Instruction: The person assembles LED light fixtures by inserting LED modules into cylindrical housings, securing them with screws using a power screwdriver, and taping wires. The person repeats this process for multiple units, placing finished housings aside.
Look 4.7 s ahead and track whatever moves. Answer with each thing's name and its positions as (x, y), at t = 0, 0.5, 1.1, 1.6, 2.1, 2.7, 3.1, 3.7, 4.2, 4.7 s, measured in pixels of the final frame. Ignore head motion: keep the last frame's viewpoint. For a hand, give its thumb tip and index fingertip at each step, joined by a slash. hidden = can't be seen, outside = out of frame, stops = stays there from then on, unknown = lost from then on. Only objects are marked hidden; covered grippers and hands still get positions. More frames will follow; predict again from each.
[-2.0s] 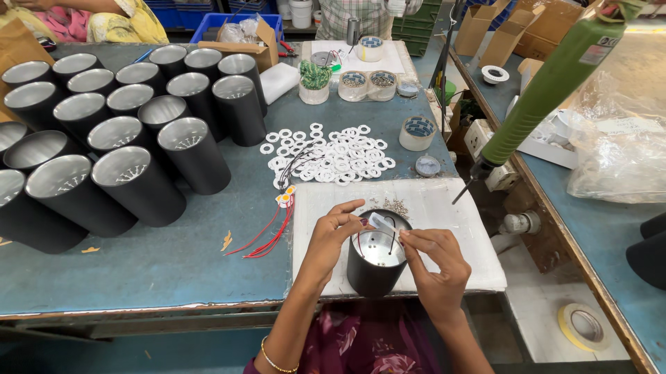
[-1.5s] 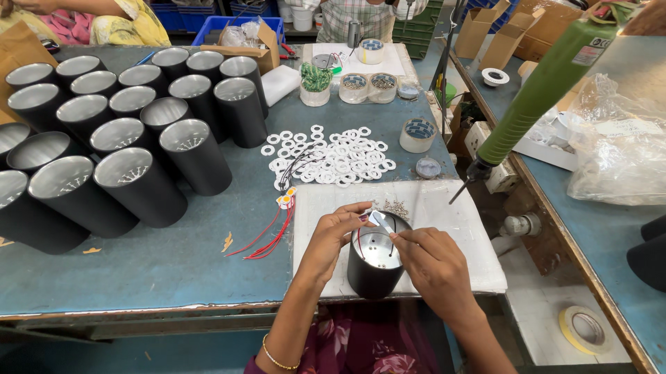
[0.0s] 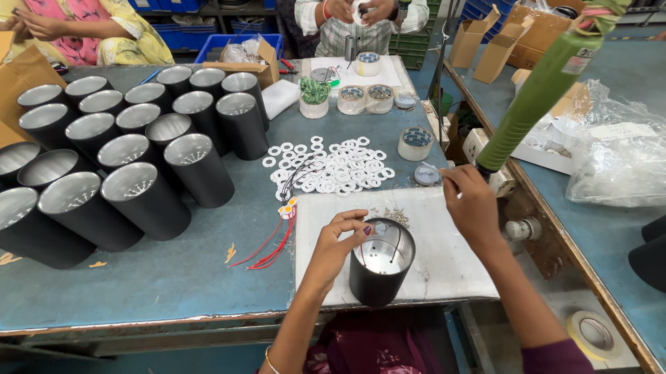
LED module with red and black wires: (379, 228) (382, 232) (382, 233) (377, 239) (381, 246) (381, 251) (382, 254) (381, 257) (382, 267) (382, 265)
left hand: (367, 234)/(372, 233) (370, 236)/(376, 234) (371, 236)/(376, 233) (359, 247)/(358, 244) (360, 253)/(360, 251) (361, 252)/(363, 245) (378, 254)/(375, 254) (375, 266)/(372, 254) (379, 279)/(376, 260) (378, 274)/(373, 263)
right hand: (444, 180)/(443, 172) (435, 174)/(432, 174) (406, 240)/(399, 230) (401, 239)/(398, 232) (402, 248)/(397, 246) (400, 253)/(396, 252) (402, 255)/(396, 256) (398, 254)/(394, 253) (421, 274)/(395, 266) (414, 306)/(393, 268)

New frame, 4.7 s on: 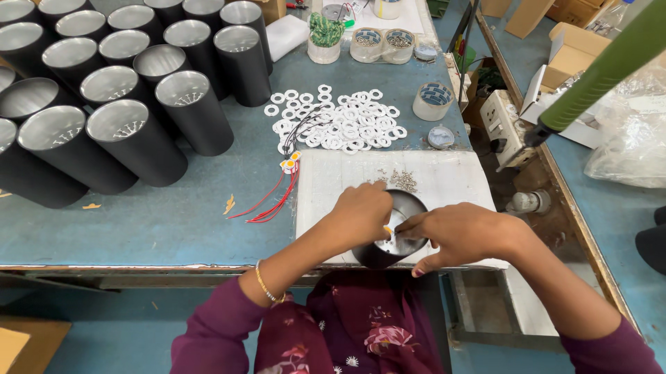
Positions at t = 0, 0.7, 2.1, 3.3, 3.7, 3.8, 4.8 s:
black cylindrical housing: (389, 233) (395, 232) (397, 241) (401, 241) (400, 242) (400, 242) (393, 240)
left hand: (382, 239)/(378, 227) (380, 238)/(378, 229) (373, 241)/(376, 228) (375, 241)/(378, 232) (376, 243)/(376, 234) (377, 243)/(376, 233) (367, 238)/(370, 231)
right hand: (419, 275)/(399, 235) (406, 281)/(402, 245) (404, 290)/(410, 252) (401, 298)/(421, 261) (412, 282)/(405, 248) (413, 281)/(405, 249) (408, 279)/(394, 245)

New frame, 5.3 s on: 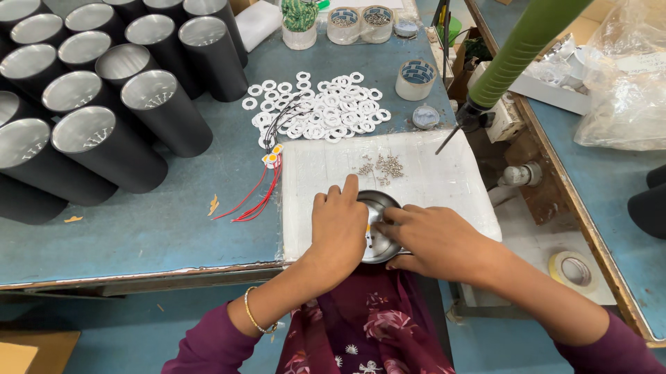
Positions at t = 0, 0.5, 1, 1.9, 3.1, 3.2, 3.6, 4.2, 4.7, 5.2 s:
black cylindrical housing: (377, 228) (375, 226) (370, 217) (370, 224) (374, 224) (373, 224) (364, 229) (372, 226) (377, 246) (381, 247)
LED module with red and black wires: (368, 228) (367, 224) (366, 222) (365, 228) (365, 229) (366, 230) (366, 230) (366, 230) (369, 245) hidden
white plastic ring: hidden hidden hidden hidden hidden (373, 176) (362, 228) (365, 229) (369, 246) hidden
left hand: (351, 230)/(353, 225) (352, 232)/(353, 225) (375, 269)/(346, 189) (362, 269)/(349, 195) (361, 269)/(347, 197) (361, 268)/(349, 198) (362, 270)/(349, 199) (362, 269)/(347, 200) (352, 260)/(355, 206) (370, 237)/(373, 231)
right hand: (396, 269)/(376, 230) (405, 250)/(388, 234) (408, 235)/(365, 217) (341, 122)/(350, 109) (363, 156)/(366, 137) (381, 192)/(379, 165) (366, 242)/(361, 214) (415, 202)/(410, 184) (372, 275)/(368, 239) (368, 278)/(370, 222)

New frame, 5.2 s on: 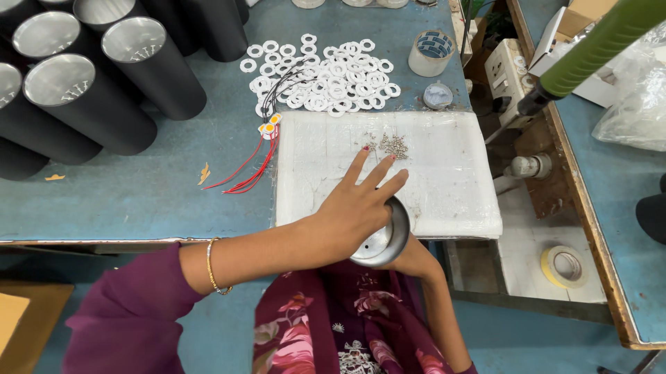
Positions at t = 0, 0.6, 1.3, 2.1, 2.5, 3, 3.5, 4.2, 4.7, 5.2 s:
black cylindrical housing: (377, 232) (375, 228) (375, 226) (358, 221) (360, 227) (362, 237) (368, 227) (371, 243) stops
white plastic ring: hidden hidden hidden (357, 222) (360, 229) hidden hidden (368, 230) hidden hidden
left hand: (367, 224)/(370, 217) (358, 221)/(362, 216) (367, 220)/(364, 217) (347, 231)/(363, 210) (365, 226)/(363, 213) (382, 222)/(386, 220) (389, 210)/(391, 207) (364, 235)/(386, 220) (365, 223)/(369, 218) (361, 223)/(369, 218)
right hand: (361, 263)/(368, 205) (365, 264)/(367, 212) (366, 262)/(363, 219) (362, 265)/(374, 191) (372, 269)/(374, 197) (363, 268)/(372, 199) (363, 268)/(367, 203) (368, 265)/(370, 209) stops

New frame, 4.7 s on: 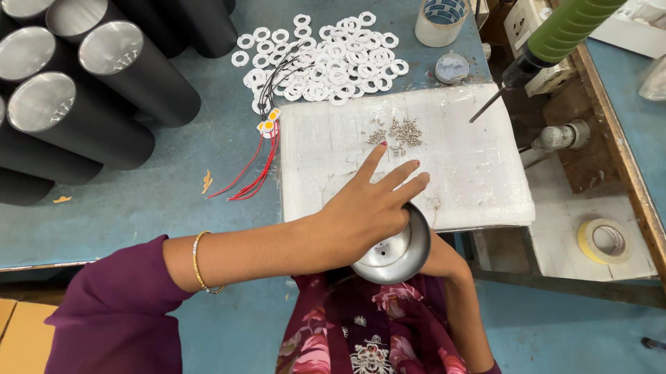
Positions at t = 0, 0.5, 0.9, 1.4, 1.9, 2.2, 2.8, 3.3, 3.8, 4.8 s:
black cylindrical housing: (390, 244) (391, 244) (393, 244) (394, 239) (382, 203) (382, 205) (380, 206) (380, 208) (380, 208) (388, 209)
green power screwdriver: (562, 33) (562, 33) (562, 33) (562, 33) (562, 33) (562, 33) (562, 33) (562, 33) (562, 33) outside
small silver screw: hidden hidden hidden hidden hidden hidden (465, 137) (501, 118) (498, 114) (469, 138)
left hand: (378, 229)/(383, 222) (374, 228)/(382, 221) (380, 230)/(382, 225) (380, 223)/(379, 221) (360, 209)/(369, 203) stops
right hand: (386, 263)/(386, 207) (386, 263)/(387, 207) (386, 264)/(384, 210) (385, 261)/(383, 213) (391, 252)/(382, 185) (429, 156)/(427, 139) (467, 137)/(468, 129) (496, 118)/(501, 122) (485, 113)/(498, 123) (600, 59)/outside

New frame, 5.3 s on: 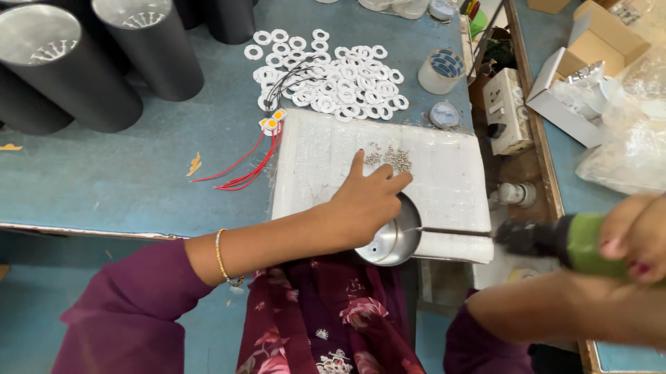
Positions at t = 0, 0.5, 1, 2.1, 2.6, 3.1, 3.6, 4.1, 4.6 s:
black cylindrical housing: (387, 230) (388, 230) (390, 228) (374, 225) (379, 215) stops
green power screwdriver: (593, 245) (490, 226) (470, 210) outside outside outside outside outside (593, 359)
left hand: (366, 220)/(373, 214) (370, 222)/(376, 216) (372, 222)/(378, 214) (364, 194)/(381, 195) (398, 224)/(418, 210) (381, 284)/(397, 262) (442, 303)/(466, 291) (427, 215)/(420, 182) (410, 184)/(405, 165)
right hand: outside/(658, 258) (520, 223)/(525, 198) (506, 210)/(521, 200) outside (618, 279)/(641, 263) (614, 294)/(631, 294) (635, 300)/(649, 295) (622, 298)/(639, 298) (599, 294)/(605, 290)

